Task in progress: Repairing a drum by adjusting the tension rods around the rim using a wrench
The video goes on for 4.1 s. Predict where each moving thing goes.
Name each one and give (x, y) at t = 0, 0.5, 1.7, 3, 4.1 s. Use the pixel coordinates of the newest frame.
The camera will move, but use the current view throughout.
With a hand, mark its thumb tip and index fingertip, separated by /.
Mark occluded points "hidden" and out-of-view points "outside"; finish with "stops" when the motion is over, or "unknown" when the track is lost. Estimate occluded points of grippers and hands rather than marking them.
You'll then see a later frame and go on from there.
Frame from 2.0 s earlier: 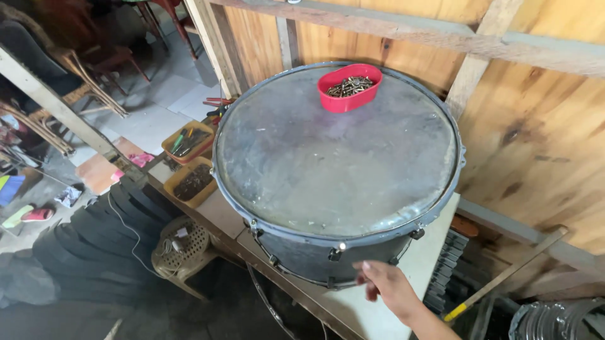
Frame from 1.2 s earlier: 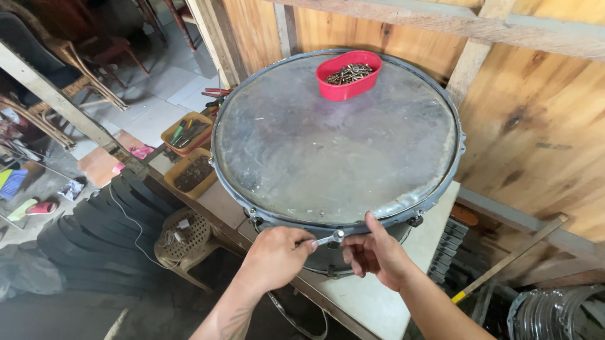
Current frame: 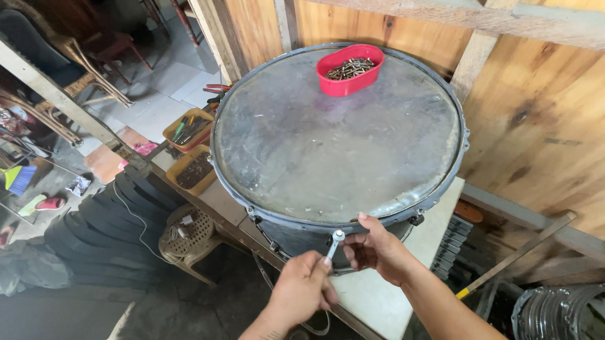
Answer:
silver combination wrench: (325, 263) (371, 264) (307, 252) (400, 269) (309, 244)
left hand: (329, 261)/(333, 277) (370, 258)/(377, 269) (315, 253)/(310, 236) (396, 257)/(398, 267) (317, 243)/(309, 245)
right hand: (362, 214)/(339, 246) (359, 217)/(340, 255) (383, 204)/(334, 247) (398, 213)/(342, 247) (386, 224)/(337, 242)

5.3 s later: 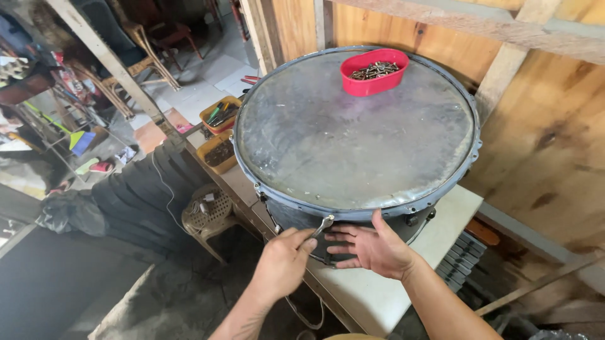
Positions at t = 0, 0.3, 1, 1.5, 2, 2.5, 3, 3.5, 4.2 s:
silver combination wrench: (308, 241) (299, 229) (300, 234) (364, 232) (366, 251) (300, 228) (297, 210) (353, 247) (305, 231)
left hand: (313, 241)/(318, 231) (306, 227)/(307, 222) (306, 231)/(305, 239) (358, 224)/(358, 233) (366, 244)/(369, 242) (308, 225)/(310, 220) (310, 209)/(299, 208) (350, 233)/(357, 234) (314, 229)/(314, 224)
right hand: (379, 207)/(328, 228) (374, 212)/(327, 228) (373, 211)/(326, 228) (384, 208)/(353, 234) (382, 208)/(330, 232) (379, 209)/(326, 228) (378, 210)/(327, 228) (380, 209)/(334, 233) (381, 211)/(326, 230)

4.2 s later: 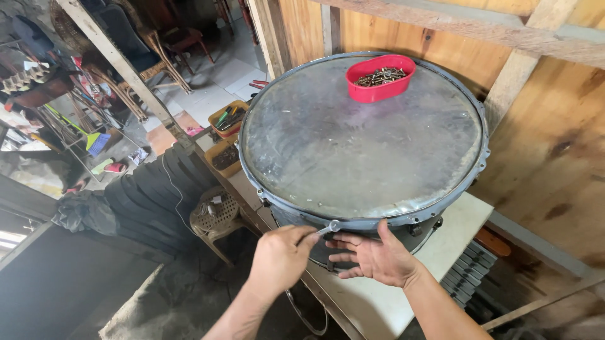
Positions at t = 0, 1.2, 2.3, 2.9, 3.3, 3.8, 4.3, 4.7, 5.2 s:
silver combination wrench: (307, 238) (365, 246) (366, 242) (299, 229) (356, 252) (321, 245) (299, 225) (301, 224) (304, 213)
left hand: (316, 236)/(316, 231) (357, 233)/(359, 241) (377, 243)/(386, 237) (309, 230)/(309, 223) (357, 234)/(353, 251) (329, 244)/(332, 235) (311, 223)/(310, 222) (312, 224)/(306, 228) (318, 219)/(302, 205)
right hand: (384, 219)/(329, 236) (386, 219)/(349, 247) (384, 221)/(333, 239) (368, 209)/(327, 235) (381, 213)/(333, 239) (383, 221)/(329, 239) (379, 222)/(330, 237) stops

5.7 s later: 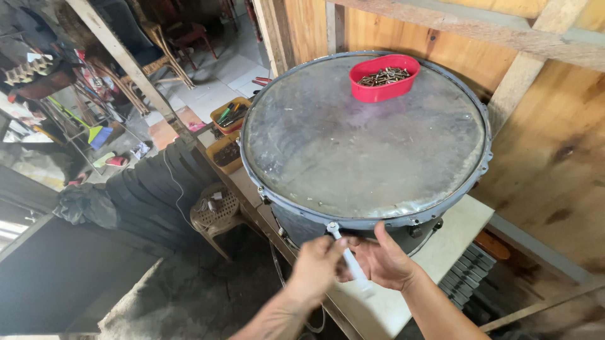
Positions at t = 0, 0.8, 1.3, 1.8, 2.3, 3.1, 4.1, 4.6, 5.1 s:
silver combination wrench: (351, 260) (335, 203) (335, 203) (335, 203) (335, 203) (335, 203) (305, 218) (305, 230) (349, 262)
left hand: (347, 241)/(343, 255) (323, 219)/(322, 214) (320, 230)/(318, 224) (330, 206)/(332, 202) (331, 230)/(326, 225) (334, 231)/(324, 227) (303, 217)/(306, 215) (304, 234)/(297, 236) (353, 254)/(359, 251)
right hand: (382, 223)/(355, 249) (376, 219)/(326, 238) (364, 211)/(327, 238) (357, 224)/(330, 237) (354, 233)/(324, 236) (358, 231)/(328, 239) (366, 212)/(330, 236) (367, 211)/(330, 236) (361, 220)/(329, 240)

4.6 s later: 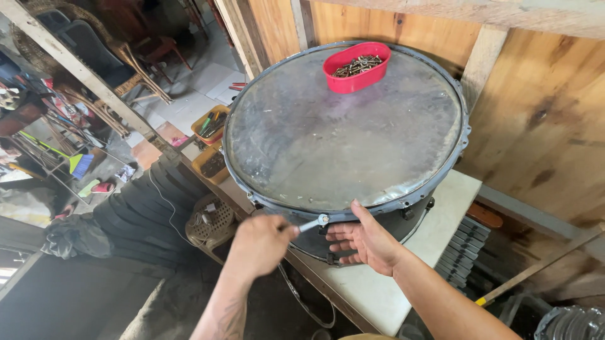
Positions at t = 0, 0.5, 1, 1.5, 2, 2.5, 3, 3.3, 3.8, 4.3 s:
silver combination wrench: (298, 229) (346, 254) (413, 267) (317, 234) (316, 233) (320, 232) (315, 230) (298, 242) (293, 228) (355, 247)
left hand: (298, 233)/(291, 237) (348, 246)/(354, 242) (433, 289)/(443, 277) (325, 224)/(321, 214) (326, 219)/(319, 223) (325, 221)/(323, 222) (325, 222)/(315, 229) (303, 244)/(296, 244) (299, 226)/(297, 230) (352, 236)/(356, 238)
right hand: (356, 202)/(325, 232) (352, 211)/(324, 236) (342, 239)/(328, 231) (342, 237)/(323, 236) (343, 236)/(325, 236) (343, 237)/(325, 237) (341, 240)/(321, 237) (349, 220)/(325, 232) (349, 222)/(324, 231) (369, 211)/(329, 242)

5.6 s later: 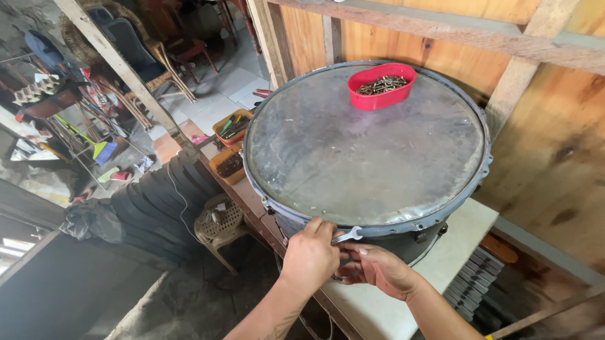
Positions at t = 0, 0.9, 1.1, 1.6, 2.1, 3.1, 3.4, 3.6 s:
silver combination wrench: (331, 240) (312, 234) (305, 237) (307, 226) (309, 218) (407, 243) (348, 237) (331, 247)
left hand: (327, 247)/(330, 236) (324, 239)/(312, 233) (314, 239)/(311, 234) (316, 230)/(317, 222) (315, 226)/(305, 229) (400, 232)/(394, 244) (355, 240)/(358, 228) (335, 233)/(329, 238)

